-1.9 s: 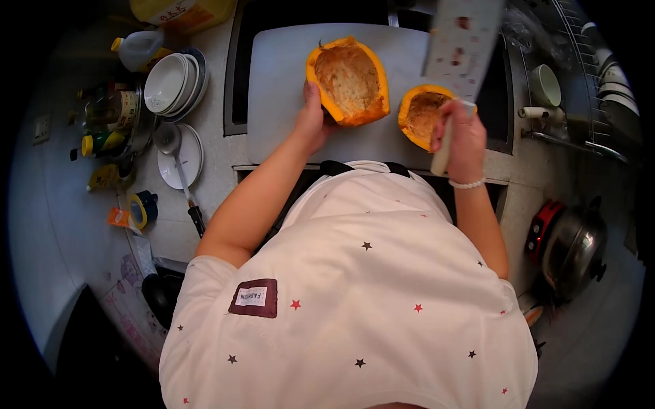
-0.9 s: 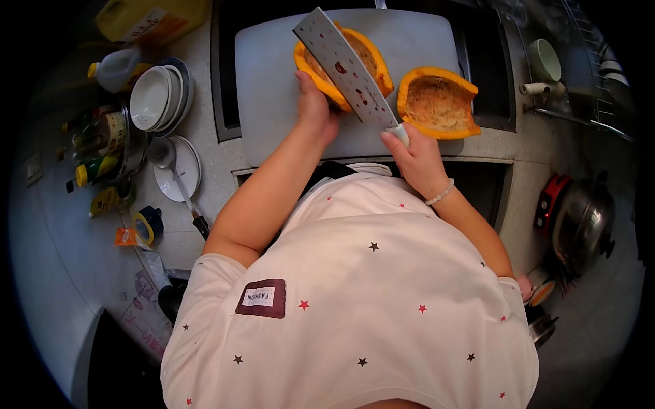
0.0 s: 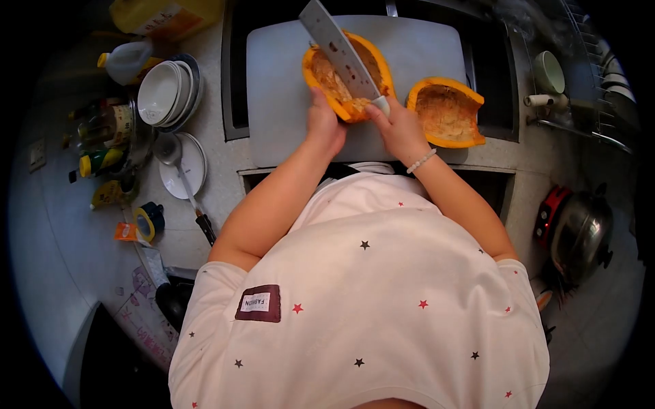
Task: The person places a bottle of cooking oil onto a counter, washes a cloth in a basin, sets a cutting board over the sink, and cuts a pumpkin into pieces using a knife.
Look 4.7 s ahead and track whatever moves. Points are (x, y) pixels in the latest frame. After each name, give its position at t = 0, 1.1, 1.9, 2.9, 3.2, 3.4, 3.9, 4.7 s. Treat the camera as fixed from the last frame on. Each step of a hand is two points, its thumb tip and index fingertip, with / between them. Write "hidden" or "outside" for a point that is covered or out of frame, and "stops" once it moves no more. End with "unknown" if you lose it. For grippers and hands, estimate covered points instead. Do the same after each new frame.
patterned cleaver with white handle: (343, 56) (323, 79) (362, 52) (363, 71) (387, 59) (410, 52) (421, 49) (418, 38)
hollowed orange pumpkin piece: (348, 77) (355, 74) (365, 73) (340, 84) (350, 78) (359, 76) stops
left hand: (314, 86)/(336, 80) (323, 81)/(354, 74) (355, 85)/(350, 82) (332, 108)/(339, 94) (341, 105)/(344, 94) (346, 101)/(348, 91) (346, 100)/(350, 91) (341, 101)/(340, 89)
right hand: (367, 109)/(375, 114) (364, 127)/(371, 119) (382, 117)/(386, 113) (401, 135)/(403, 127) (410, 120)/(413, 117) (426, 109)/(425, 107) (429, 103)/(431, 105) (429, 82)/(428, 89)

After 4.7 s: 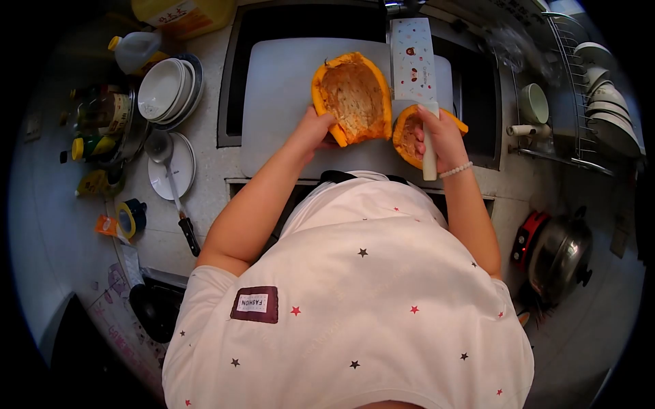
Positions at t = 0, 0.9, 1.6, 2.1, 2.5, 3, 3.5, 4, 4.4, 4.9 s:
patterned cleaver with white handle: (413, 66) (419, 81) (392, 71) (369, 73) (358, 74) (328, 56) (325, 52) (337, 86) (330, 92) (336, 91)
hollowed orange pumpkin piece: (352, 99) (354, 91) (311, 81) (310, 84) (322, 87) (320, 84) (321, 106) (327, 111) (332, 112) (329, 120)
left hand: (334, 119)/(335, 109) (349, 110)/(344, 101) (329, 98)/(323, 100) (292, 79)/(279, 69) (298, 74)/(295, 66) (298, 71)/(294, 71) (295, 111)/(278, 98) (309, 117)/(287, 94) (320, 128)/(300, 100) (312, 133)/(297, 105)
right hand: (419, 108)/(418, 115) (422, 141)/(422, 147) (408, 134)/(407, 137) (399, 137)/(404, 132) (393, 124)/(402, 115) (374, 92)/(377, 86) (363, 85)/(368, 77) (375, 137)/(386, 133) (360, 139)/(372, 134) (359, 136)/(368, 137)

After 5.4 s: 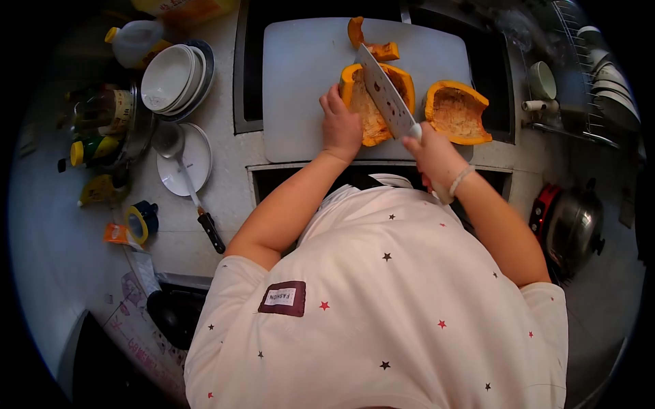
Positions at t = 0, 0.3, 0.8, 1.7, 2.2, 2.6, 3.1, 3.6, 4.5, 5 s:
patterned cleaver with white handle: (387, 94) (382, 106) (372, 83) (361, 78) (356, 76) (355, 69) (287, 87) (353, 44) (337, 56) (337, 43)
hollowed orange pumpkin piece: (370, 105) (365, 105) (318, 95) (314, 82) (315, 59) (307, 89) (317, 77) (309, 76) (300, 75) (301, 74)
orange pumpkin quarter: hidden (394, 96) (400, 76) stops
left hand: (353, 113)/(336, 87) (352, 114)/(334, 87) (306, 96)/(309, 85) (293, 79)/(279, 77) (317, 66)/(313, 59) (283, 71)/(307, 74) (285, 72)/(316, 68) (283, 64)/(301, 66) (279, 61)/(272, 70) (279, 66)/(271, 75)
right hand: (406, 140)/(416, 144) (405, 157)/(414, 154) (395, 124)/(405, 120) (386, 113)/(379, 97) (377, 114)/(373, 102) (377, 123)/(375, 108) (347, 123)/(331, 99) (371, 87)/(373, 75) (348, 86)/(356, 94) (351, 76)/(358, 79)

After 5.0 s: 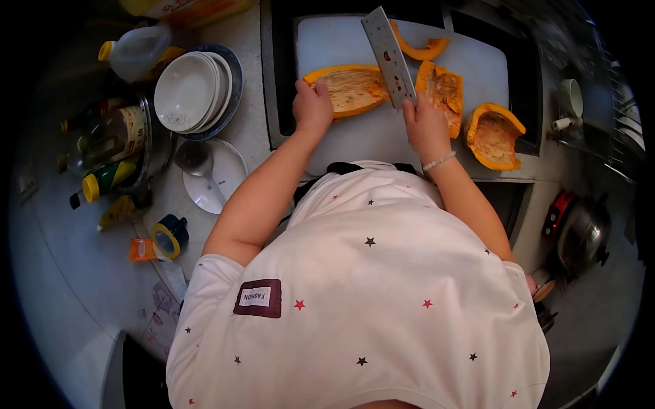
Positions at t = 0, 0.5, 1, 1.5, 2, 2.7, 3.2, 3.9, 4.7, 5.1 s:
patterned cleaver with white handle: (390, 61) (398, 58) (394, 63) (398, 62) (399, 68) (392, 59) (405, 74) (487, 99) (434, 88) (449, 102)
hollowed orange pumpkin piece: (347, 90) (351, 89) (347, 89) (348, 88) (351, 87) (345, 82) (312, 77) (372, 84) (368, 107) (371, 105)
left hand: (323, 81)/(312, 88) (323, 80)/(310, 85) (325, 79)/(312, 85) (325, 78)/(312, 84) (326, 76)/(311, 80) (324, 73)/(309, 78) (287, 79)/(283, 82) (350, 88)/(344, 86) (356, 91)/(337, 89) (366, 71)/(359, 56)
right hand: (405, 102)/(411, 104) (412, 94)/(416, 96) (403, 94)/(400, 97) (415, 99)/(417, 104) (407, 102)/(405, 108) (397, 93)/(397, 100) (425, 122)/(428, 126) (481, 139)/(474, 146) (445, 134)/(443, 141) (455, 149)/(451, 155)

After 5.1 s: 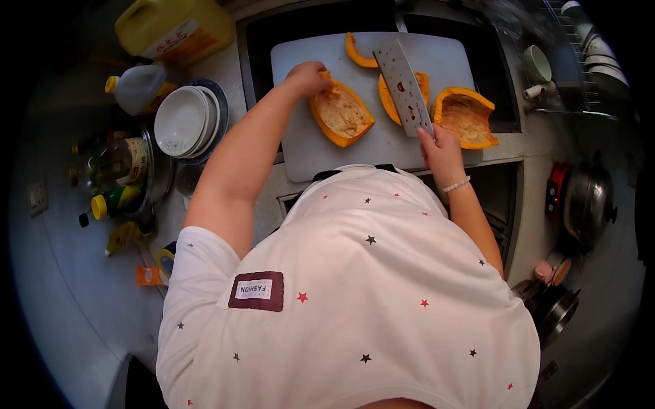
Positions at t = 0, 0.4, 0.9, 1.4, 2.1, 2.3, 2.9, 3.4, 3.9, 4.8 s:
patterned cleaver with white handle: (404, 90) (391, 95) (387, 87) (384, 92) (371, 79) (362, 70) (374, 58) (378, 64) (359, 64) (337, 76)
left hand: (330, 83)/(322, 72) (316, 122)/(318, 121) (313, 125)/(305, 118) (312, 117)/(303, 112) (307, 120)/(298, 116) (311, 124)/(302, 122) (308, 120)/(300, 116) (307, 120)/(300, 117) (304, 117)/(297, 112) (302, 111)/(296, 107)
right hand: (420, 131)/(419, 139) (409, 134)/(411, 139) (405, 114)/(400, 123) (398, 118)/(396, 127) (377, 104)/(376, 114) (370, 96)/(372, 105) (390, 87)/(390, 94) (386, 88)/(383, 97) (373, 92)/(376, 102) (365, 96)/(375, 104)

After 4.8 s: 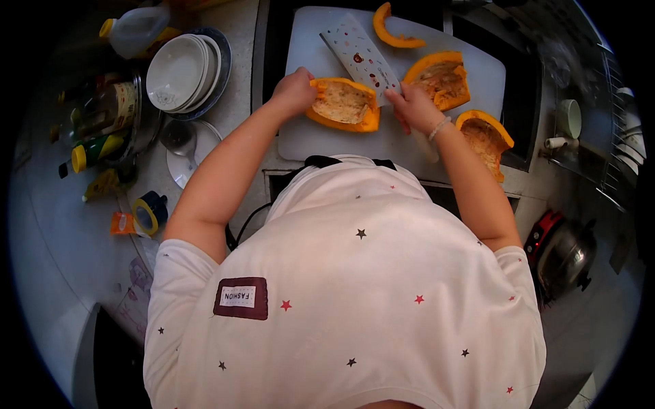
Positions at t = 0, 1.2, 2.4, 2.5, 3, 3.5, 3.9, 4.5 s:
patterned cleaver with white handle: (361, 61) (405, 100) (401, 132) (400, 129) (395, 125) (383, 130) (376, 127) (359, 122)
left hand: (312, 87)/(307, 80) (312, 93)/(304, 86) (308, 110)/(300, 102) (308, 113)/(300, 106) (307, 119)/(299, 112) (319, 132)/(306, 127) (338, 143)/(318, 138) (348, 151)/(326, 140)
right hand: (385, 93)/(393, 103) (426, 136)/(425, 146) (425, 161)/(429, 170) (424, 156)/(433, 165) (424, 150)/(430, 156) (388, 162)/(391, 170) (381, 158)/(384, 164) (369, 160)/(375, 166)

